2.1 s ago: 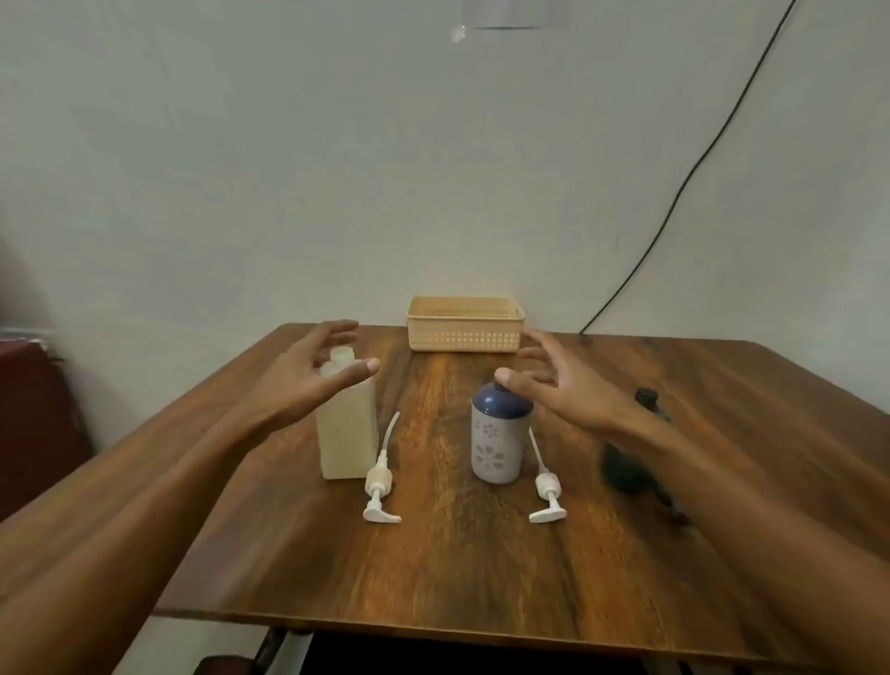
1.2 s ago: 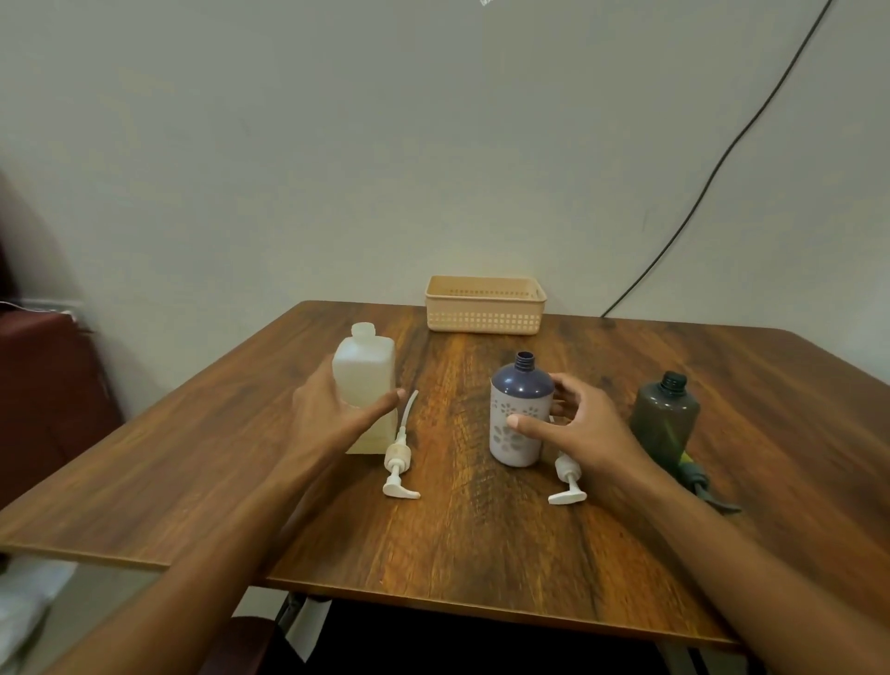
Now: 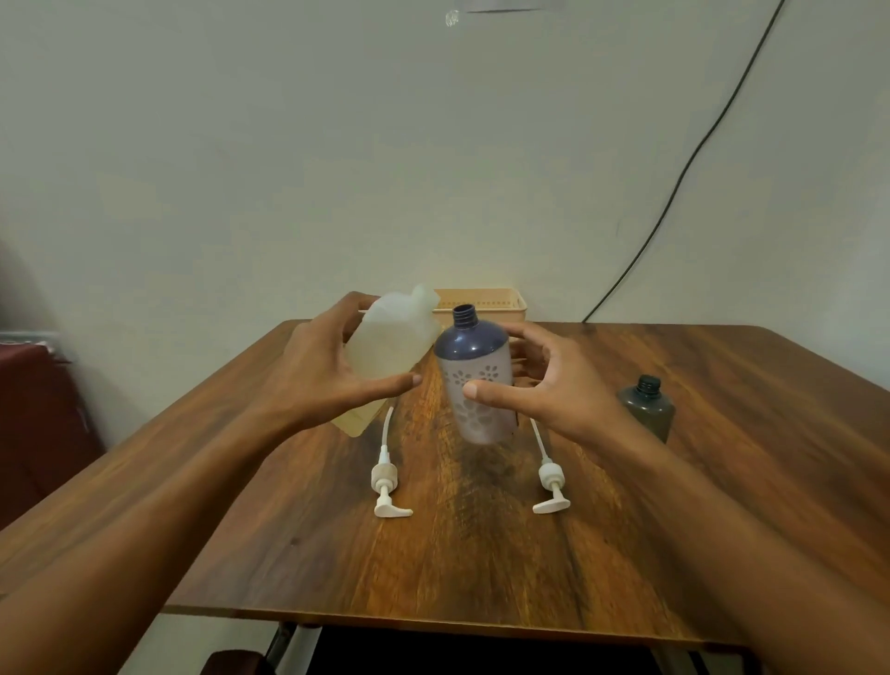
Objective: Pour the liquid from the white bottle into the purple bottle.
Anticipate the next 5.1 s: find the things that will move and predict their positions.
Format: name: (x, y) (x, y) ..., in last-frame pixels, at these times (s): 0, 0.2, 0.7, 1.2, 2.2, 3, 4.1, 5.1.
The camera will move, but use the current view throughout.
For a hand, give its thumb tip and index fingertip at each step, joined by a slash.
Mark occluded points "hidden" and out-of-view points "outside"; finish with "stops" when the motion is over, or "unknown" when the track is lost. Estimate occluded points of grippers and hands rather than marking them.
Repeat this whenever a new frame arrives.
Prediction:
purple floral bottle: (477, 377) (479, 382) (481, 393) (485, 401) (482, 404) stops
left hand: (416, 376)/(385, 299) (414, 383)/(391, 300) (408, 395)/(397, 306) (407, 404)/(404, 308) (400, 397)/(403, 303) (395, 395)/(404, 304) stops
right hand: (472, 387)/(485, 326) (472, 392)/(485, 330) (475, 402)/(485, 337) (479, 410)/(487, 343) (477, 414)/(486, 347) stops

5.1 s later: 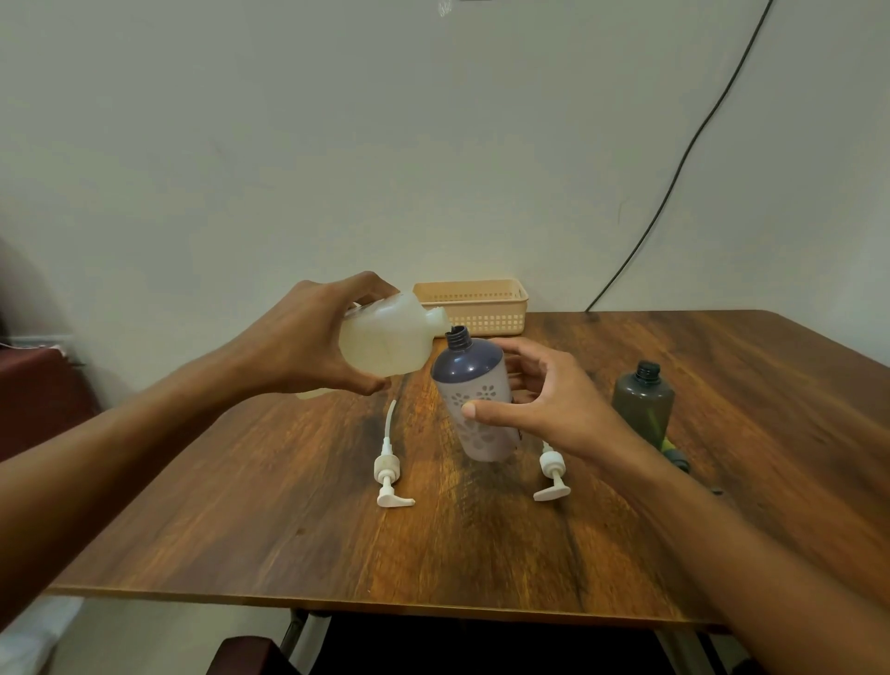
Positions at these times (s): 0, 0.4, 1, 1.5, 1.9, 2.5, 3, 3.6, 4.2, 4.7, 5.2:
translucent white bottle: (375, 342) (374, 341) (373, 342) (373, 342) (373, 343) (373, 342) (373, 340) (382, 358) (349, 361) (335, 384) (335, 401)
purple floral bottle: (474, 395) (473, 395) (473, 398) (473, 400) (474, 401) (472, 401) (472, 401) (473, 400) (482, 381) (484, 380) (490, 382)
left hand: (389, 387)/(399, 295) (389, 387)/(398, 294) (388, 388)/(397, 295) (388, 388)/(399, 295) (389, 390)/(400, 298) (388, 390)/(399, 297) (388, 391)/(399, 297) (400, 401)/(399, 309) (384, 361)/(344, 309) (370, 386)/(324, 335) (365, 404)/(323, 359)
right hand: (469, 404)/(481, 341) (469, 404)/(480, 340) (467, 408)/(479, 344) (468, 407)/(480, 343) (470, 411)/(481, 346) (469, 411)/(480, 346) (468, 410)/(480, 346) (470, 409)/(482, 346) (478, 391)/(499, 330) (479, 393)/(499, 332) (485, 394)/(504, 331)

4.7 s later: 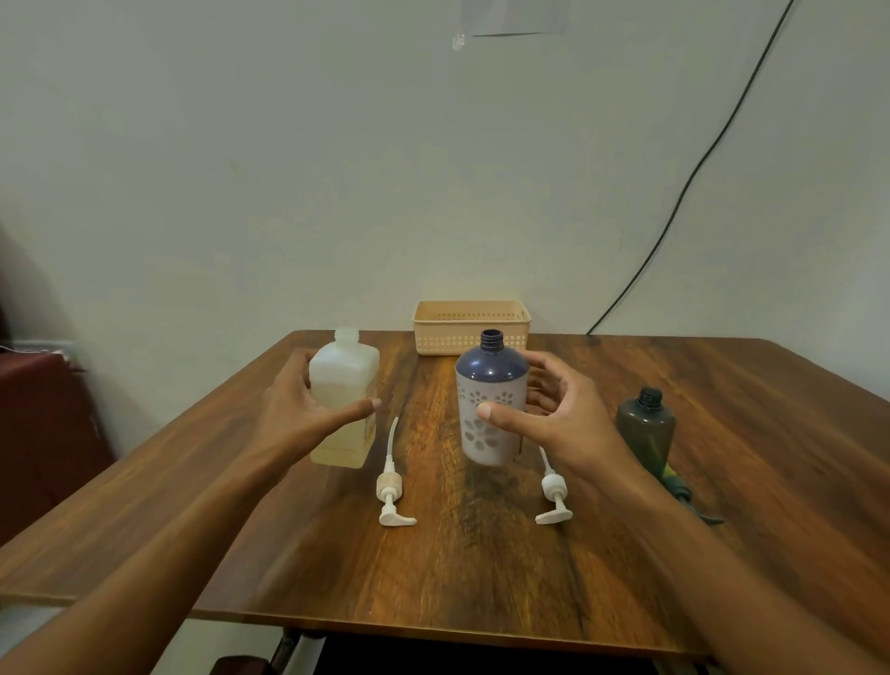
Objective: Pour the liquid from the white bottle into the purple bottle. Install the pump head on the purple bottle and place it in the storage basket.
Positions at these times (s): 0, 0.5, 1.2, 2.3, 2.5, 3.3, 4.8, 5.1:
purple floral bottle: (491, 401) (496, 403) (492, 395) (464, 386) (463, 387) (479, 393) (491, 398) (492, 398)
white pump head: hidden hidden hidden (550, 489) (542, 426) (572, 207) (496, 323) (500, 322)
left hand: (377, 402)/(333, 351) (371, 420)/(330, 374) (453, 395)/(418, 305) (484, 403)/(448, 341) (485, 404)/(450, 341) (498, 416)/(462, 343) (509, 414)/(472, 340) (511, 416)/(472, 339)
right hand: (486, 414)/(506, 354) (492, 415)/(511, 353) (488, 408)/(508, 343) (550, 487)/(520, 482) (551, 437)/(523, 413) (581, 208)/(574, 189) (497, 327)/(490, 314) (494, 333)/(497, 322)

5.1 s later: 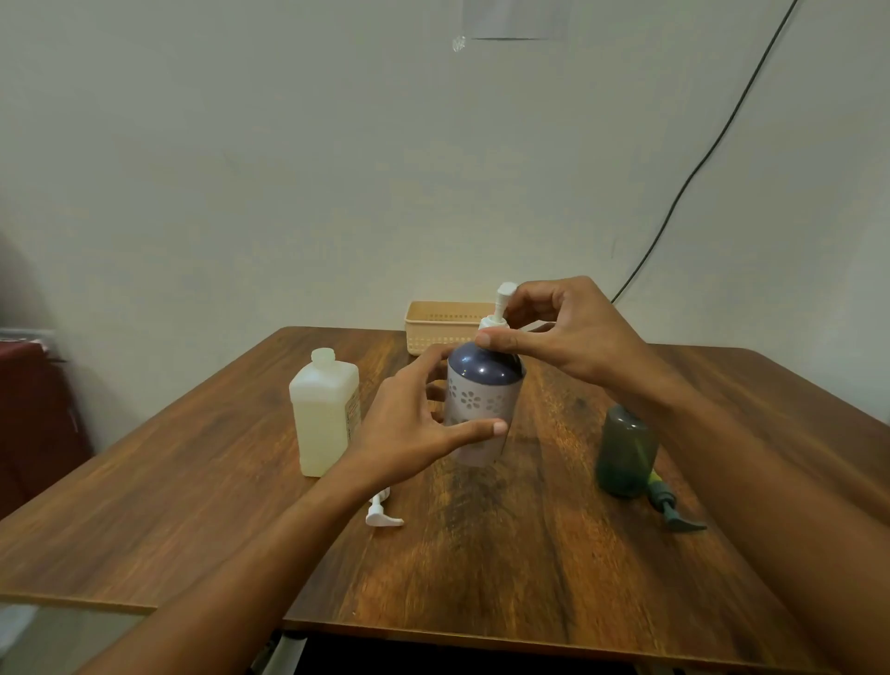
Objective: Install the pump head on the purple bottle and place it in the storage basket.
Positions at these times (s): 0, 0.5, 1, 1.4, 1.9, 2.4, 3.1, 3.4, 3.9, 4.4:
purple floral bottle: (483, 399) (485, 399) (486, 398) (488, 395) (490, 395) (494, 396) (479, 355) (452, 253) (430, 238) (426, 280)
white pump head: (494, 323) (496, 326) (497, 325) (499, 321) (507, 315) (510, 316) (490, 272) (458, 171) (434, 184) (425, 241)
left hand: (502, 418)/(464, 340) (504, 417)/(470, 339) (503, 415)/(470, 337) (507, 411)/(470, 330) (511, 414)/(472, 331) (513, 416)/(476, 333) (504, 377)/(463, 302) (474, 262)/(443, 221) (445, 250)/(422, 221) (428, 282)/(416, 269)
right hand: (487, 334)/(490, 323) (495, 329)/(484, 322) (492, 329)/(476, 311) (486, 320)/(475, 306) (481, 317)/(474, 309) (491, 319)/(489, 318) (479, 280)/(483, 277) (443, 177)/(452, 185) (424, 197)/(433, 196) (419, 252)/(426, 251)

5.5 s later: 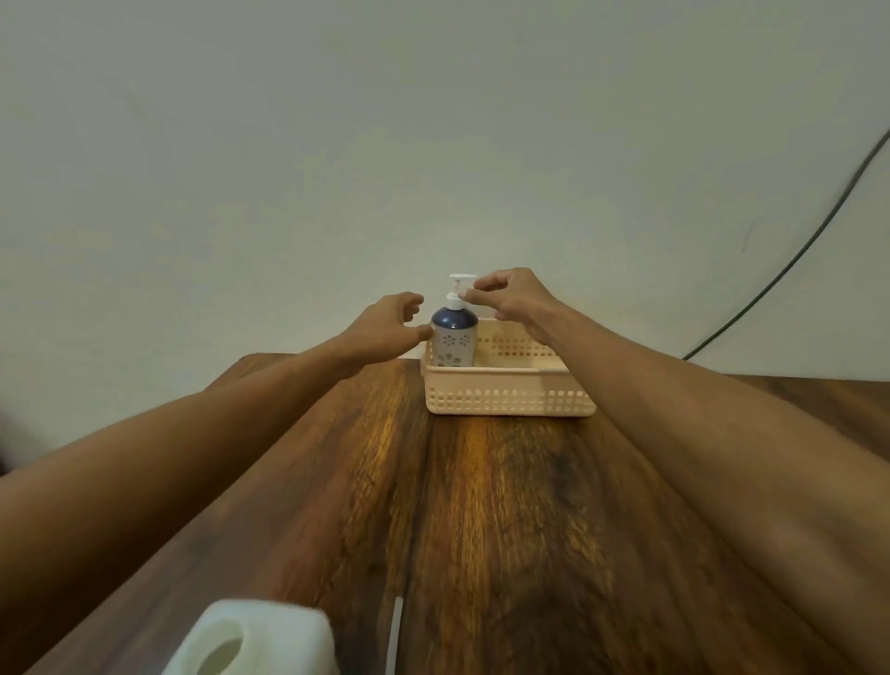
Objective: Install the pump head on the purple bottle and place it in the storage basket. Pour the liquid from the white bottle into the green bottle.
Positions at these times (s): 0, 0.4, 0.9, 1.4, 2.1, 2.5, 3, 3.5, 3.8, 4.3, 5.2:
translucent white bottle: (257, 643) (257, 643) (257, 643) (257, 643) (257, 643) (277, 660) (279, 649) (380, 494) (443, 503) (453, 541) (455, 542)
dark green bottle: outside outside outside outside outside outside outside (877, 655) (816, 633) (798, 668) outside
left hand: (434, 328)/(420, 296) (429, 326)/(419, 281) (535, 503)/(495, 359) (473, 617)/(396, 401) outside/(239, 609) outside/(229, 635) outside/(230, 627) outside/(367, 476) outside/(483, 491) outside/(540, 525) outside/(536, 526)
right hand: (458, 292)/(472, 287) (568, 274)/(566, 266) (841, 363)/(770, 318) outside outside outside outside outside outside/(883, 538) outside/(843, 547) outside/(803, 616)

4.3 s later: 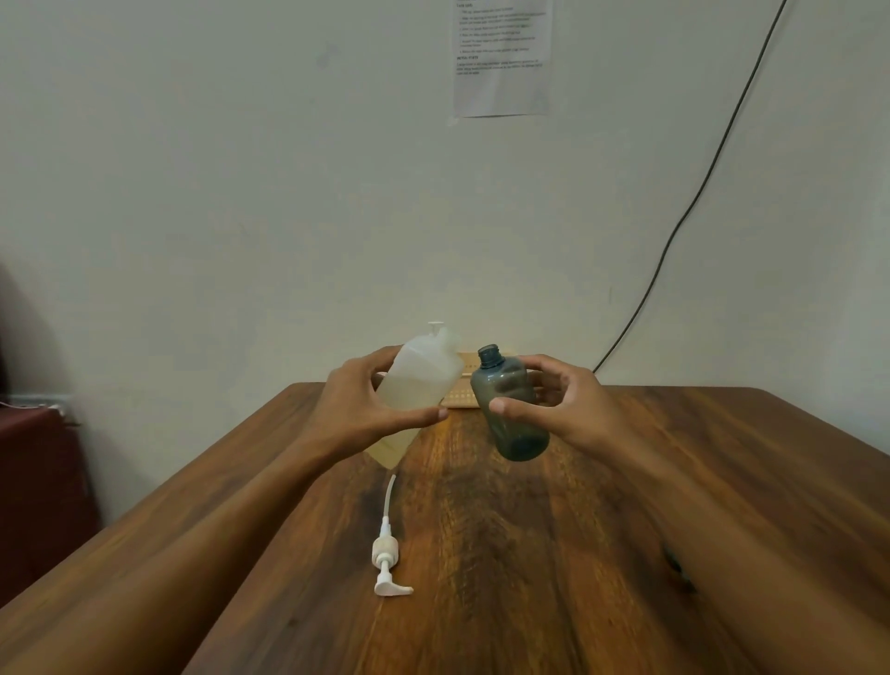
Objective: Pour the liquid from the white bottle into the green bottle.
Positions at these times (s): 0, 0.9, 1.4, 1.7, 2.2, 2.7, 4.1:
dark green bottle: (509, 405) (505, 431) (503, 436) (502, 439) (499, 441) stops
left hand: (440, 404)/(422, 347) (433, 427)/(422, 349) (429, 427)/(423, 345) (427, 427)/(425, 344) (420, 428)/(424, 344) (415, 427)/(420, 343) (412, 425)/(421, 343)
right hand: (498, 402)/(504, 357) (494, 429)/(498, 378) (490, 432)/(500, 387) (488, 434)/(499, 391) (484, 433)/(496, 391) stops

